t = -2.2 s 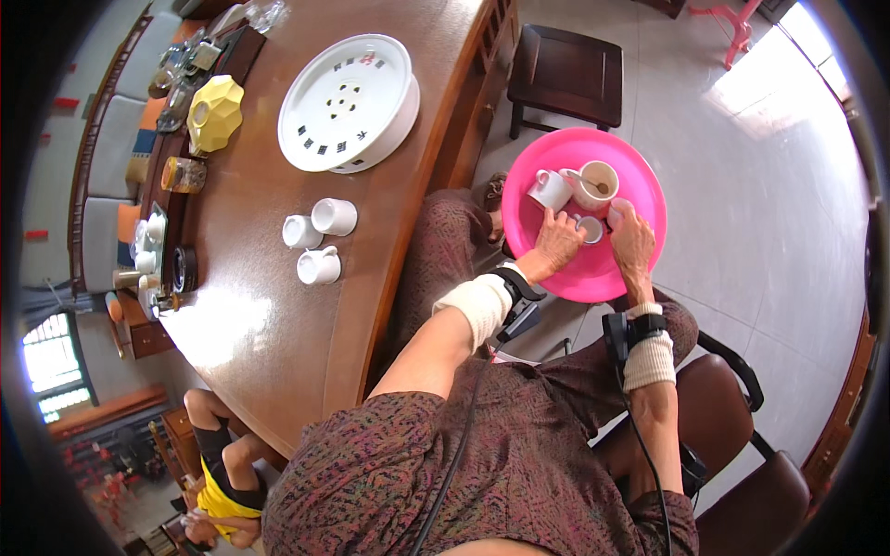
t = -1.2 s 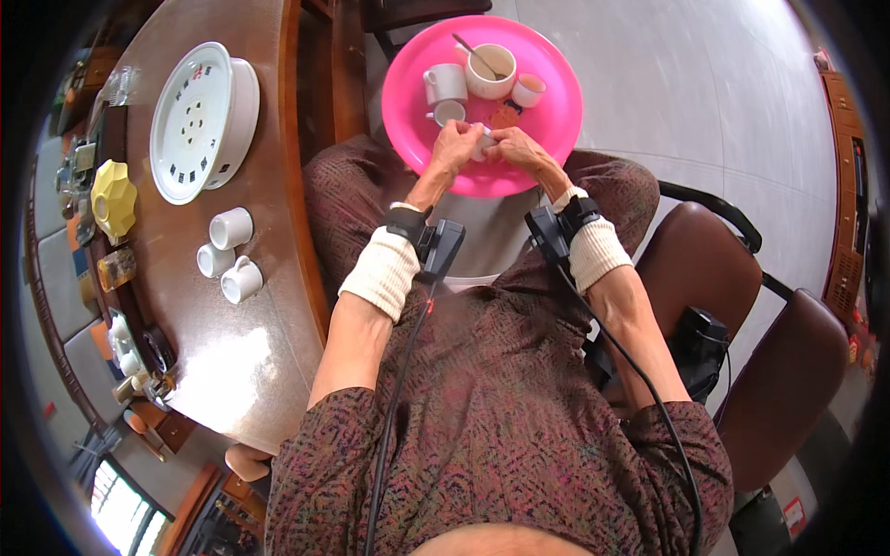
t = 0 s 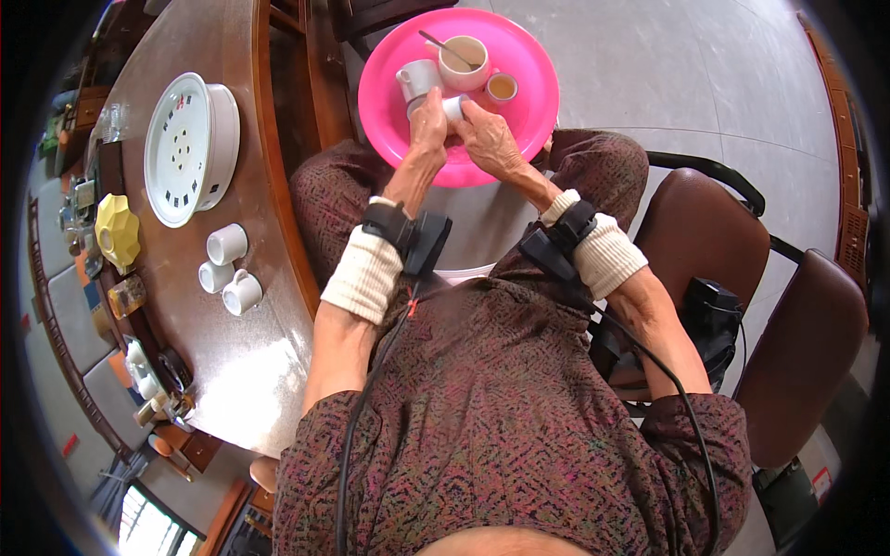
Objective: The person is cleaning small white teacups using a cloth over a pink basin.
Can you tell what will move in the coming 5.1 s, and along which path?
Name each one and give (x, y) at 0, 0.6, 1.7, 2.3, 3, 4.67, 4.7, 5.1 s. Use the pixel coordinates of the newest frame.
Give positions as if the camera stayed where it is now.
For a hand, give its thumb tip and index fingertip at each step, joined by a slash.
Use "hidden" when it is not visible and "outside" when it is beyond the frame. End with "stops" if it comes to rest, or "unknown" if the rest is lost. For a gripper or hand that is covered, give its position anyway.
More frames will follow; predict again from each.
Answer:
small white teacup with blue rim: (453, 111) (464, 90) (403, 55) (419, 59) (424, 69) (438, 92) stops
left hand: (430, 84)/(453, 97) (450, 64)/(447, 74) (384, 22)/(402, 28) (388, 32)/(408, 38) (393, 58)/(424, 67) (411, 70)/(435, 73) (413, 70)/(435, 74) (453, 73)/(446, 75)
right hand: (454, 114)/(455, 112) (465, 76)/(455, 87) (419, 48)/(426, 61) (432, 63)/(429, 68) (417, 82)/(419, 77) (447, 81)/(448, 77) (446, 83)/(449, 77) (448, 85)/(454, 88)

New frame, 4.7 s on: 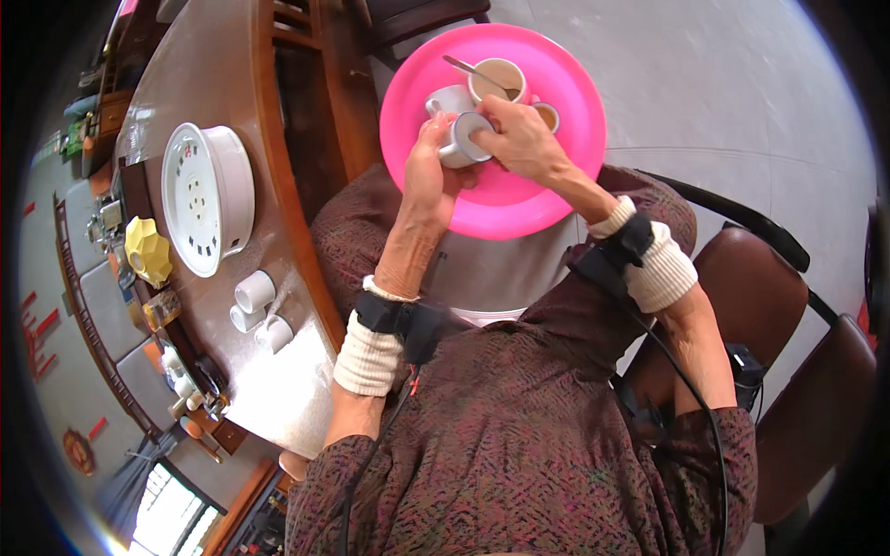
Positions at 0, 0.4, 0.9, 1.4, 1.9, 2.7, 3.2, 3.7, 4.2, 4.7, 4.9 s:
small white teacup with blue rim: (466, 139) (465, 138) (462, 146) (476, 143) (470, 144) (472, 148) (463, 152) (467, 144) (467, 133) (478, 166) (485, 174)
left hand: (433, 112)/(460, 113) (480, 118)/(473, 115) (424, 103)/(472, 122) (462, 95)/(472, 112) (459, 116)/(458, 116) (459, 121)/(464, 119) (456, 115)/(475, 128) (444, 111)/(460, 120) (473, 119)/(455, 110) (474, 125)/(484, 144) (481, 137)/(485, 153)
right hand: (473, 126)/(477, 115) (475, 124)/(484, 125) (466, 142)/(473, 121) (482, 126)/(494, 110) (470, 151)/(469, 158) (461, 143)/(464, 151) (475, 138)/(472, 117) (473, 135)/(475, 119) (462, 132)/(463, 138) (484, 142)/(486, 128) (501, 170)/(507, 162)

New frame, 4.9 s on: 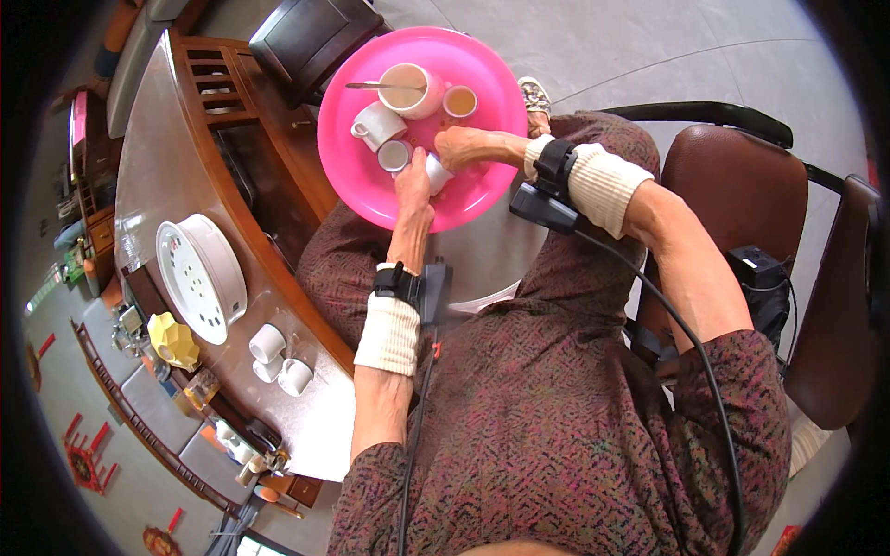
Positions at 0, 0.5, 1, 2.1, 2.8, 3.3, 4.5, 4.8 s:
small white teacup with blue rim: (435, 172) (421, 159) (387, 147) (372, 122) (383, 128) (378, 122) (383, 124) (357, 153)
left hand: (418, 141)/(430, 154) (402, 137)/(422, 147) (360, 126)/(382, 124) (370, 111)/(360, 115) (396, 119)/(364, 118) (349, 108)/(364, 113) (413, 122)/(359, 106) (319, 145)/(365, 128)
right hand: (446, 164)/(451, 154) (421, 160)/(430, 159) (392, 164)/(393, 156) (379, 117)/(376, 124) (381, 90)/(375, 116) (371, 102)/(370, 117) (377, 83)/(368, 100) (360, 123)/(356, 129)

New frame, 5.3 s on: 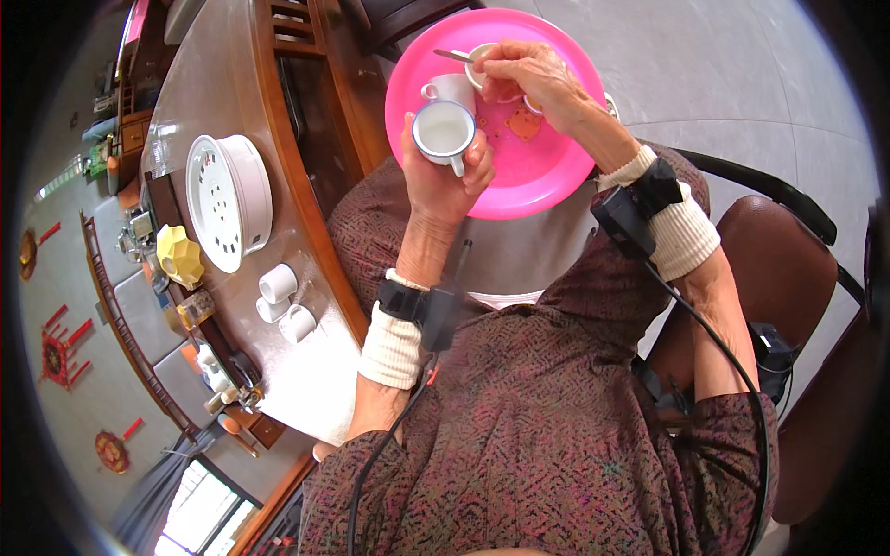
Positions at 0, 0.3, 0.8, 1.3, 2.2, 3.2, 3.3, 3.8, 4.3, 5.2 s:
small white teacup with blue rim: (444, 133) (451, 145) (417, 170) (419, 192) (508, 146) (487, 130) (470, 123) (484, 94) (317, 139) (253, 259)
left hand: (409, 112)/(477, 109) (413, 122)/(467, 136) (371, 159)/(437, 153) (370, 190)/(430, 166) (484, 115)/(496, 138) (480, 113)/(490, 107) (468, 110)/(469, 100) (492, 105)/(466, 66) (323, 144)/(295, 121) (263, 254)/(242, 247)
right hand: (482, 59)/(476, 68) (479, 75)/(477, 83) (483, 112)/(481, 117) (488, 144)/(485, 148) (505, 133)/(510, 128) (493, 124)/(498, 120) (483, 115)/(480, 114) (511, 100)/(491, 89) (350, 114)/(333, 107) (264, 247)/(248, 240)

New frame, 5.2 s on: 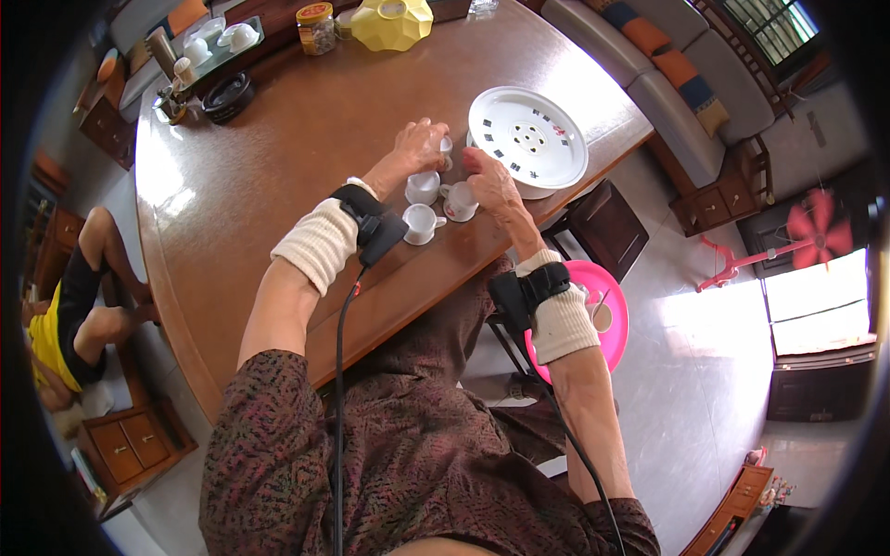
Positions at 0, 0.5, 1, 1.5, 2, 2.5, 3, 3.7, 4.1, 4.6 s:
small white teacup with blue rim: (553, 304) (553, 304) (553, 304) (545, 302) (553, 321) (564, 328) (575, 324) (574, 329) (562, 329) (553, 327)
left hand: (441, 158)/(442, 130) (447, 156)/(456, 119) (578, 260)/(587, 256) (544, 317)/(544, 285) (544, 331)/(559, 315) (569, 331)/(571, 322) (573, 289)/(572, 303) (579, 300)/(580, 323) (569, 301)/(569, 319) (562, 299)/(560, 315)
right hand: (470, 173)/(465, 148) (473, 166)/(471, 155) (582, 276)/(584, 259) (548, 331)/(543, 335) (547, 331)/(551, 326) (562, 329)/(561, 324) (590, 334)/(592, 320) (596, 335)/(593, 325) (589, 340)/(588, 327) (552, 353)/(554, 332)

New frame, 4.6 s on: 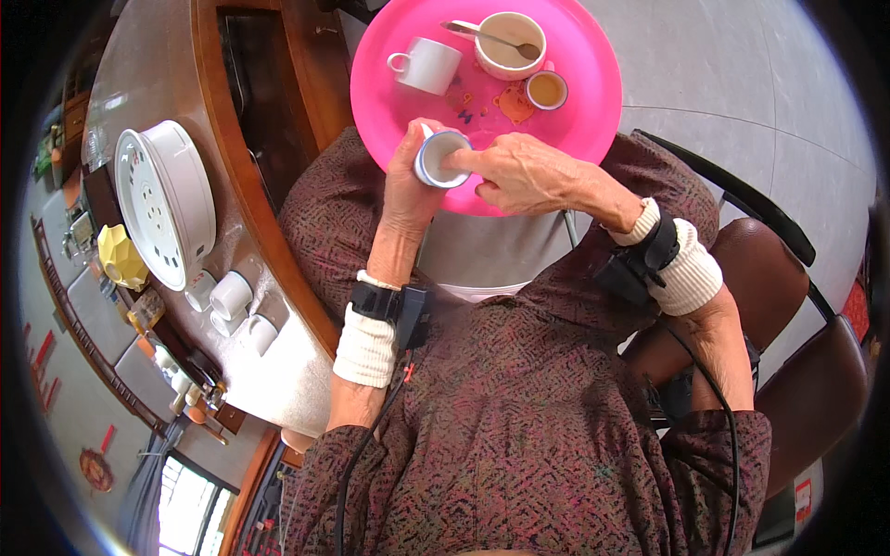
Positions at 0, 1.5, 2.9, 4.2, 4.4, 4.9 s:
small white teacup with blue rim: (444, 158) (433, 121) (429, 100) (287, 388) (290, 411) (447, 286)
left hand: (404, 119)/(437, 125) (415, 77)/(417, 91) (389, 58)/(403, 47) (316, 331)/(298, 332) (307, 385)/(296, 378) (405, 372)/(380, 357)
right hand: (488, 179)/(455, 160) (429, 167)/(429, 138) (461, 106)/(456, 96) (292, 365)/(272, 337) (352, 296)/(329, 275) (523, 166)/(509, 147)

